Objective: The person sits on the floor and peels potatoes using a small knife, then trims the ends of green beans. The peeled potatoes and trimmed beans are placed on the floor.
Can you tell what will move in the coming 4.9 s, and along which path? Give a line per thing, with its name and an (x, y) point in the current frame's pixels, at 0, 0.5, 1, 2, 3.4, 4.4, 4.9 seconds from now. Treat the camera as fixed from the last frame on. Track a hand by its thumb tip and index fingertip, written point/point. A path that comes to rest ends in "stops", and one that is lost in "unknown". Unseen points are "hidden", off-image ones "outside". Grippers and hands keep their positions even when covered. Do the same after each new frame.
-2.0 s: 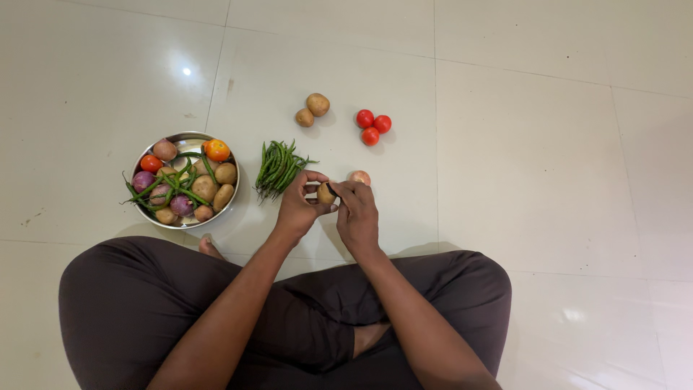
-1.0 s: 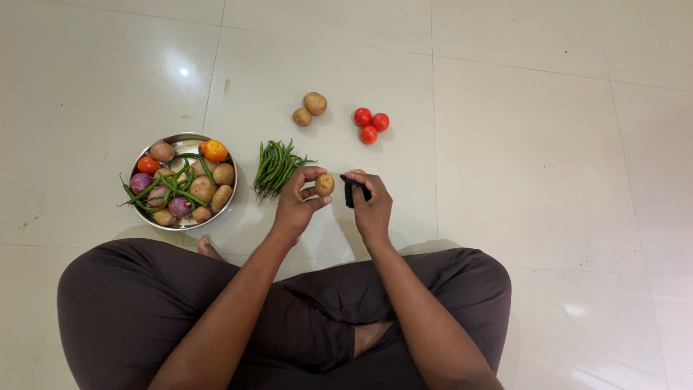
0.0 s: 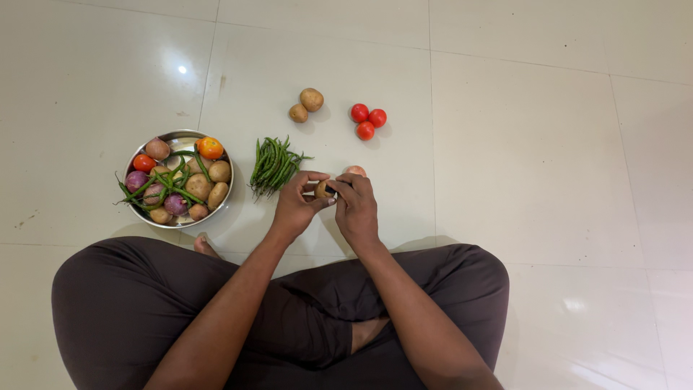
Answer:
small black scrubbing cloth: (329, 188) (325, 188) (334, 190) (344, 188) stops
right hand: (341, 192)/(332, 180) (335, 196)/(326, 183) (342, 191)/(332, 180) (348, 185)/(344, 170) (344, 190)/(335, 174) stops

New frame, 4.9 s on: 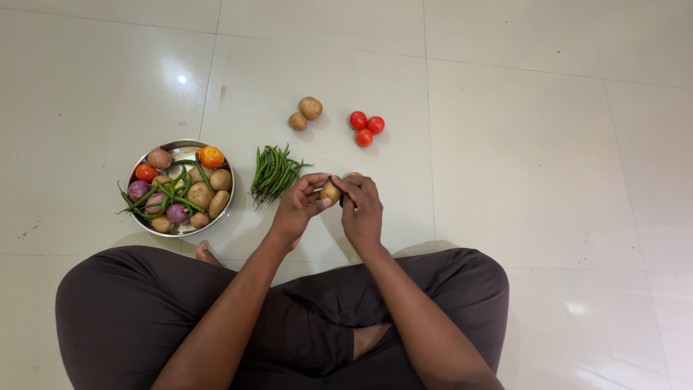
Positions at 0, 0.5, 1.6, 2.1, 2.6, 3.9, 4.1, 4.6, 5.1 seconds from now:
small brown potato: (330, 192) (331, 192) (327, 191) (318, 181) (331, 194) (326, 204) (330, 206) (322, 206) (338, 213)
small black scrubbing cloth: (341, 195) (351, 194) (341, 197) (346, 198) (344, 198) (342, 217) (346, 225) (362, 228) (350, 220)
left hand: (331, 201)/(328, 177) (330, 201)/(329, 180) (331, 201)/(325, 180) (319, 188)/(313, 167) (332, 207)/(331, 180) (331, 210)/(329, 193) (329, 211)/(329, 193) (326, 210)/(326, 193) (339, 218)/(340, 201)
right hand: (346, 193)/(336, 179) (356, 188)/(346, 174) (344, 195)/(335, 178) (349, 194)/(345, 178) (346, 196)/(334, 181) (348, 217)/(338, 203) (352, 220)/(345, 207) (367, 226)/(363, 212) (354, 216)/(347, 202)

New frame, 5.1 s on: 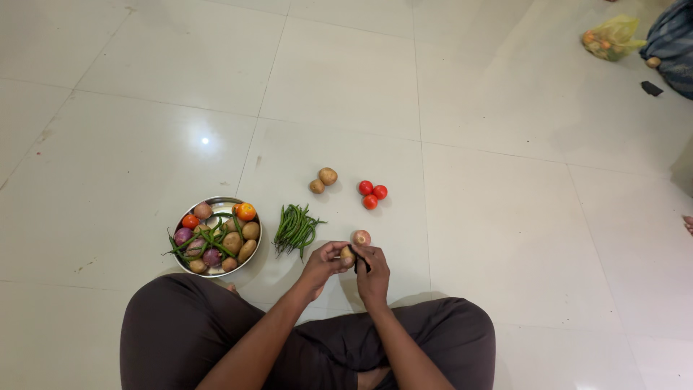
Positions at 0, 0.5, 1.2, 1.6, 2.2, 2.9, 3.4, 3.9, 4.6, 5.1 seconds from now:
small black scrubbing cloth: (357, 261) (358, 259) (362, 256) (353, 254) (356, 257) (355, 256) (346, 250) (358, 253) stops

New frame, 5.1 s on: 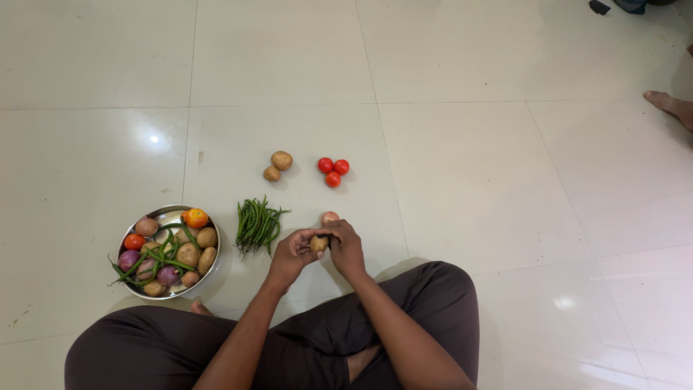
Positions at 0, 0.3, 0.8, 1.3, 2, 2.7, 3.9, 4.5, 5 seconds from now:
small brown potato: (318, 243) (318, 237) (317, 240) (281, 223) (269, 163) hidden (265, 166) stops
small black scrubbing cloth: (329, 241) (331, 239) (330, 239) (323, 244) (321, 245) (326, 245) (322, 268) hidden hidden
left hand: (322, 255)/(320, 233) (318, 253)/(318, 225) (319, 255)/(319, 228) (292, 230)/(283, 209) (268, 161)/(275, 147) (306, 174)/(289, 150) (225, 263)/(218, 249) (242, 282)/(236, 264) (231, 281)/(224, 265)
right hand: (332, 237)/(319, 229) (334, 235)/(326, 223) (332, 235)/(322, 225) (326, 243)/(317, 235) (323, 243)/(314, 236) (330, 243)/(321, 238) (325, 273)/(316, 269) (274, 345)/(258, 345) (291, 336)/(278, 339)

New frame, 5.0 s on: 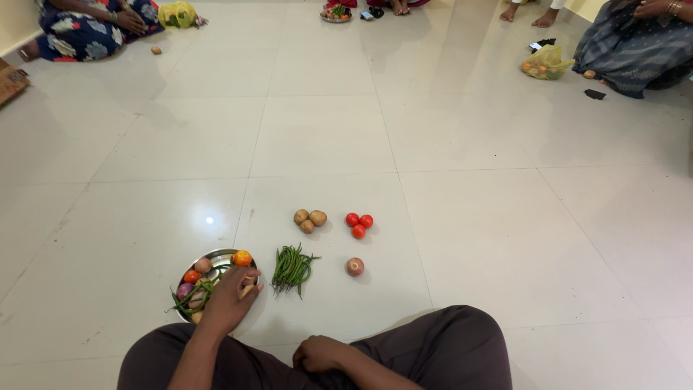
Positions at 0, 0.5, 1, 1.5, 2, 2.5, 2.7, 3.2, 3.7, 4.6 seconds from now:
small black scrubbing cloth: hidden hidden (330, 331) (325, 309) (320, 311) stops
left hand: (261, 288)/(257, 275) (251, 280)/(246, 267) (197, 264)/(186, 255) (190, 258)/(180, 256) (206, 279)/(205, 273) (217, 284)/(209, 271) (195, 280)/(191, 273) (207, 296)/(196, 281) (196, 283)/(190, 276) (158, 251)/(154, 249)
right hand: (311, 368)/(299, 372) (323, 349)/(316, 351) (339, 325)/(324, 328) (333, 307)/(321, 306) (328, 311)/(316, 308) (327, 311)/(315, 309) (327, 311)/(315, 309) (324, 311)/(313, 311) stops

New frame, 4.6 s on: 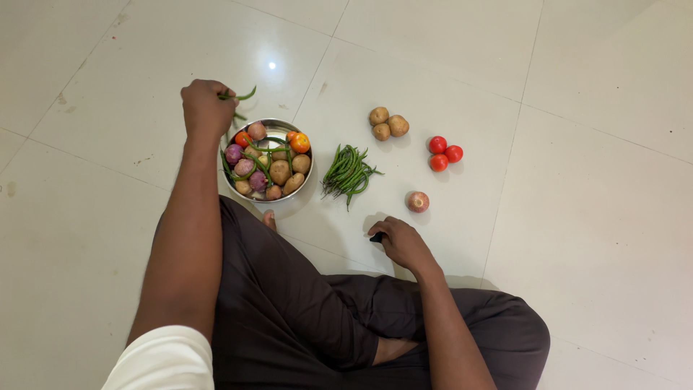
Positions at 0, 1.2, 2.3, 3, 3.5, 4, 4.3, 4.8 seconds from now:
small black scrubbing cloth: (378, 237) hidden hidden (387, 239) (403, 225) (394, 225) (396, 224) (406, 219)
handful of green chilies: (232, 107) (369, 192) (374, 187) (379, 209) (365, 195) (368, 203) stops
long curved green chili: hidden hidden hidden (394, 191) (418, 181) (411, 178) (407, 179) (405, 179)
left hand: (235, 100)/(231, 96) (372, 183)/(373, 178) (376, 190)/(378, 179) (385, 199)/(395, 203) (371, 181)/(375, 181) (394, 204)/(393, 205) stops
right hand: (384, 239)/(373, 234) (382, 212)/(384, 214) (398, 204)/(390, 199) (386, 209)/(377, 221) (408, 205)/(392, 205) (404, 199)/(390, 187) (404, 202)/(395, 190) (416, 198)/(407, 192)

